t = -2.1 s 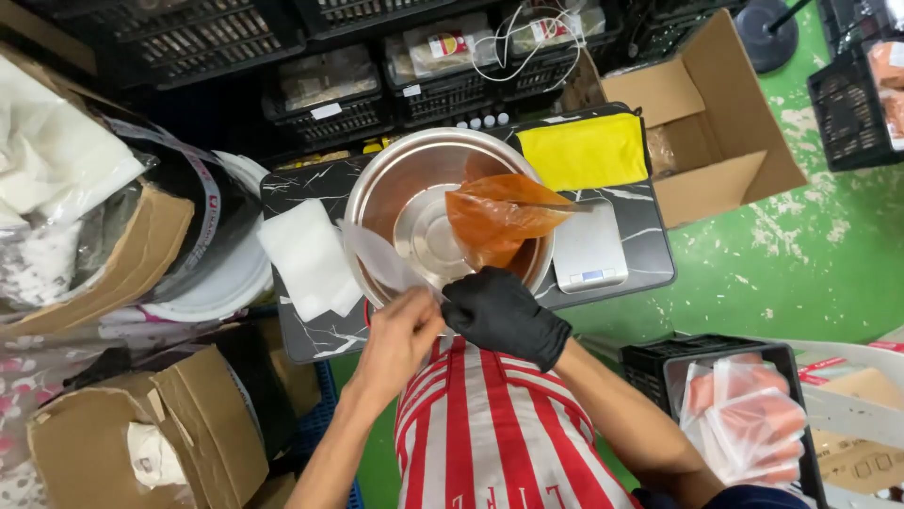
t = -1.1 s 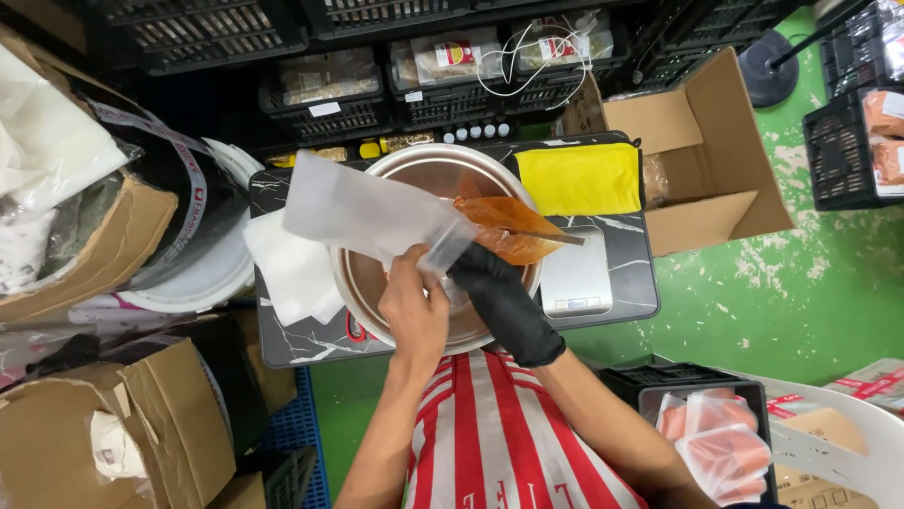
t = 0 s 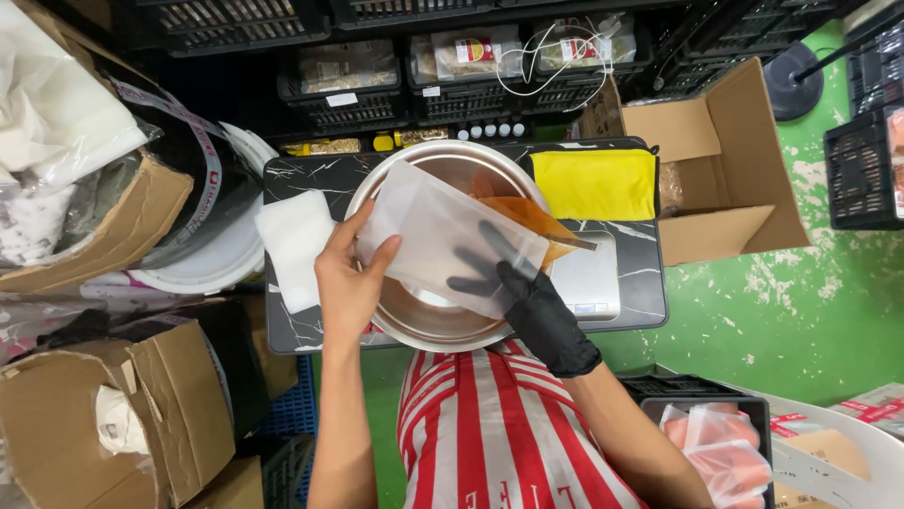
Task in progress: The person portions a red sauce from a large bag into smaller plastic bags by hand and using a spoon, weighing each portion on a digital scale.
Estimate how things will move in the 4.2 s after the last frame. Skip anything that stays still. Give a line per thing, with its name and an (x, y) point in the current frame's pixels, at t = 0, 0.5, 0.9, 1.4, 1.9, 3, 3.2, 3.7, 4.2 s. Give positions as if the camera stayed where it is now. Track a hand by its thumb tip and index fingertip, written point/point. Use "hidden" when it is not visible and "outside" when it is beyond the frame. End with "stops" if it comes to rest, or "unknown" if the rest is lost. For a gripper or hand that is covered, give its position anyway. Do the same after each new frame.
small translucent plastic bag: (452, 238) (448, 237) (452, 240) (456, 242) (446, 250) (449, 309) (495, 311) (526, 302) (529, 279)
metal spoon: (562, 240) (562, 240) (562, 240) (562, 240) (562, 240) (562, 240) (550, 239) (538, 219) (537, 194)
large plastic bag of red-orange sauce: (523, 229) (523, 229) (523, 229) (523, 229) (523, 229) (523, 229) (523, 229) (508, 222) (504, 220)
left hand: (398, 238)/(372, 204) (376, 229)/(365, 211) (369, 219)/(365, 218) (373, 227)/(373, 231) (359, 241)/(359, 247) (467, 333)/(472, 274) (503, 356)/(517, 282) (538, 341)/(536, 278) (542, 311)/(535, 259)
right hand: (478, 244)/(464, 233) (495, 261)/(490, 251) (479, 263)/(481, 244) (505, 304)/(510, 260) (497, 251)/(498, 254) (529, 284)/(543, 236) (575, 238)/(602, 210) (555, 211)/(552, 208) (536, 189)/(534, 178)

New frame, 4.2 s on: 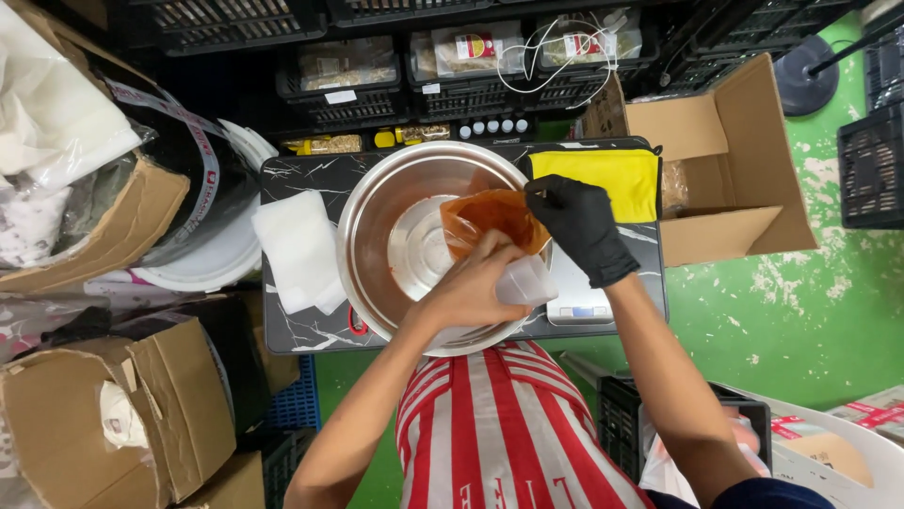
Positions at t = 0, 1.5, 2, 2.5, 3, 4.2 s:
small translucent plastic bag: (520, 286) (458, 301) (453, 298) (421, 273) (410, 268) (440, 242)
metal spoon: (531, 198) (520, 245) (534, 235) (558, 207) (560, 209) (510, 232)
large plastic bag of red-orange sauce: (493, 226) (495, 248) stops
left hand: (532, 318)/(527, 264) (424, 253)/(435, 257) (418, 256)/(430, 258) (420, 253)/(402, 230) (428, 287)/(397, 232) (476, 281)/(427, 205)
right hand: (530, 192)/(528, 181) (525, 235)/(525, 235) (552, 209)/(534, 225) (607, 178)/(571, 181) (618, 186)/(595, 187) (564, 226)/(547, 232)

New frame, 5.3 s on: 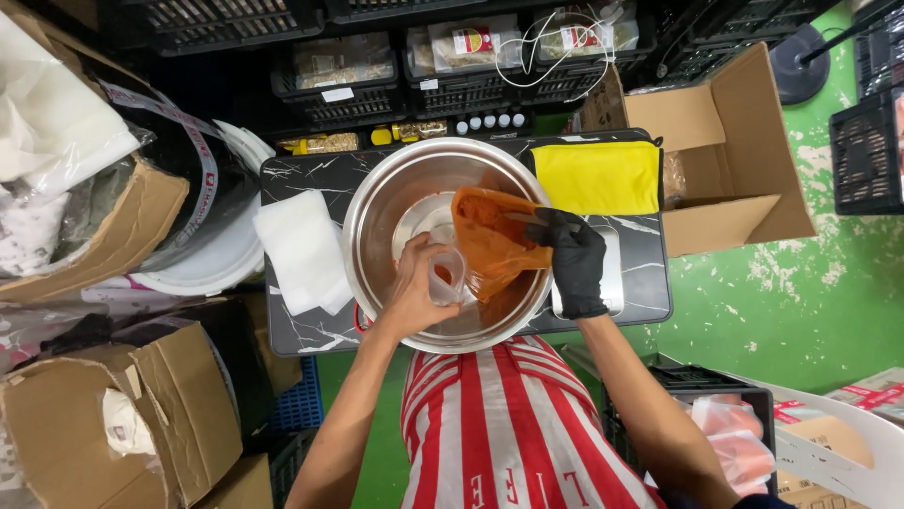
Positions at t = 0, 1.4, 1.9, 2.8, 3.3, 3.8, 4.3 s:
small translucent plastic bag: (445, 274) (464, 247) (438, 249) (426, 254) (431, 253) (426, 258) (425, 260)
metal spoon: (525, 218) (533, 254) (563, 240) (518, 219) (525, 233) (556, 209) (554, 215)
left hand: (462, 310)/(449, 249) (490, 288)/(453, 202) (477, 282)/(418, 212) (462, 281)/(405, 221) stops
right hand: (557, 217)/(539, 213) (570, 246)/(551, 257) (608, 232)/(594, 234) (527, 229)/(524, 222) (540, 222)/(532, 220) (600, 183)/(575, 180) (600, 188)/(575, 186)

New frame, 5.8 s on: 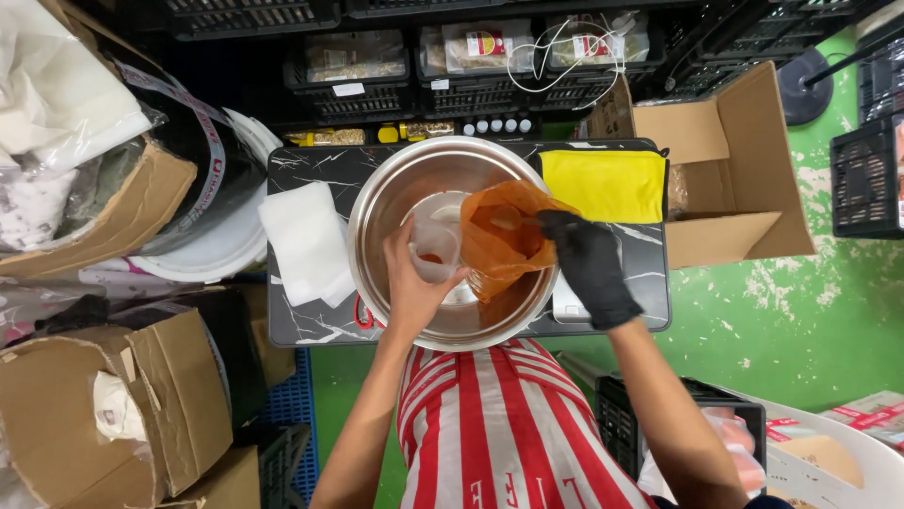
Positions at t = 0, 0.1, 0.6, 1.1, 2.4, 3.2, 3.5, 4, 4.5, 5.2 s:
small translucent plastic bag: (434, 250) (431, 253) (428, 256) (421, 257) (443, 243) (444, 257) (442, 256) (439, 255) (440, 253) (453, 248)
metal spoon: (534, 221) (520, 226) (541, 223) (566, 222) (545, 228) (539, 245) (552, 231) (567, 226) (582, 228) (465, 269)
left hand: (472, 275)/(411, 216) (467, 278)/(408, 223) (464, 280)/(405, 225) (459, 281)/(400, 225) (475, 271)/(422, 208) (475, 282)/(431, 220) (471, 283)/(427, 222) (467, 282)/(423, 221) (471, 279)/(425, 217) (478, 278)/(436, 212)
right hand: (552, 221)/(538, 226) (523, 224)/(521, 234) (565, 200)/(551, 200) (617, 200)/(597, 200) (602, 241)/(582, 242) (561, 226)/(543, 228) (601, 219)/(579, 217) (616, 200)/(595, 199) (647, 215)/(619, 215) (478, 278)/(475, 273)

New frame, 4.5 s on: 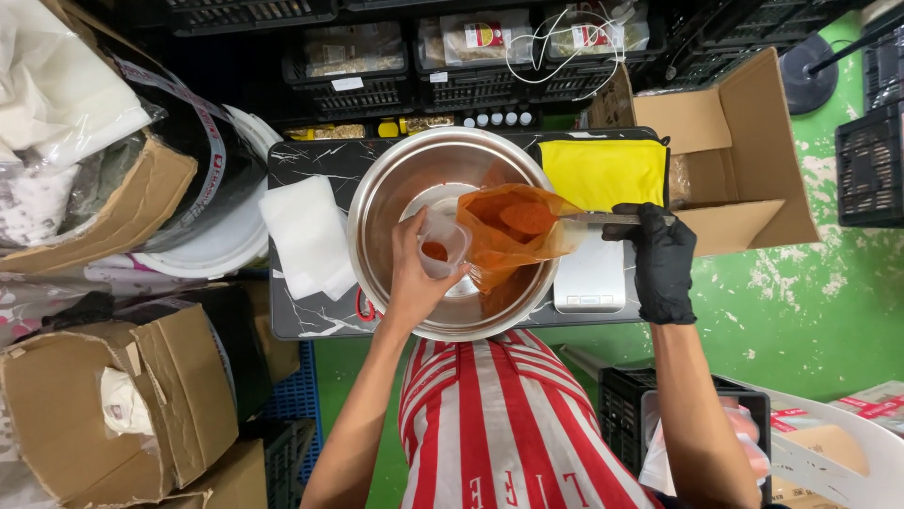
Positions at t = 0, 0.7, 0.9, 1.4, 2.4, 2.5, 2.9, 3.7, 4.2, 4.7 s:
small translucent plastic bag: (441, 245) (453, 239) (444, 237) (416, 251) (421, 249) (423, 249) (426, 246) (445, 245) (440, 237) (424, 250)
metal spoon: (582, 218) (464, 259) (481, 239) (535, 212) (569, 218) (571, 219) (580, 221) (564, 237) (507, 243) (536, 225)
left hand: (471, 270)/(425, 208) (479, 269)/(436, 203) (470, 263)/(426, 204) (443, 273)/(398, 220) (448, 277)/(402, 218) (450, 277)/(403, 218) (453, 270)/(407, 218) (465, 270)/(426, 206) (466, 257)/(417, 203) (467, 285)/(368, 227)
right hand: (647, 203)/(619, 204) (478, 267)/(475, 263) (510, 247)/(502, 245) (540, 209)/(536, 203) (619, 203)/(601, 201) (622, 204)/(606, 201) (631, 207)/(616, 207) (633, 227)/(607, 229) (565, 253)/(532, 257) (547, 214)/(546, 222)

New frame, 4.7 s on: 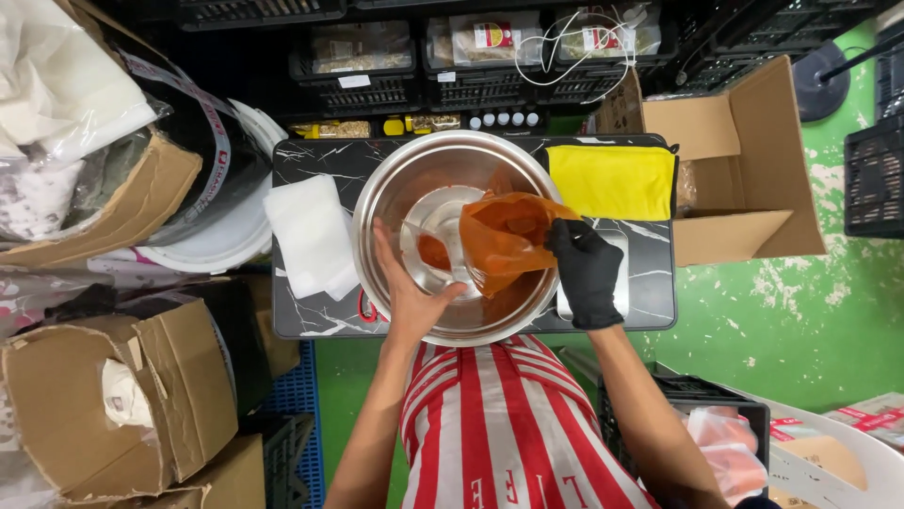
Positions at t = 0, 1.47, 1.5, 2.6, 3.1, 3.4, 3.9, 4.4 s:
small translucent plastic bag: (429, 253) (442, 243) (442, 243) (440, 244) (454, 249) (460, 246) (439, 244) (439, 248)
metal spoon: (544, 230) (578, 238) (578, 238) (593, 240) (528, 256) (478, 274) (562, 237) (534, 239)
left hand: (473, 289)/(374, 228) (484, 277)/(399, 212) (483, 277)/(399, 212) (466, 266)/(412, 209) (473, 274)/(432, 211) (476, 274)/(437, 207) (461, 266)/(418, 206) (484, 297)/(399, 214)
right hand: (555, 220)/(554, 227) (628, 235)/(611, 234) (629, 235)/(612, 234) (657, 236)/(638, 240) (581, 260)/(561, 273) (495, 288)/(494, 290) (582, 235)/(577, 239) (566, 232)/(550, 231)

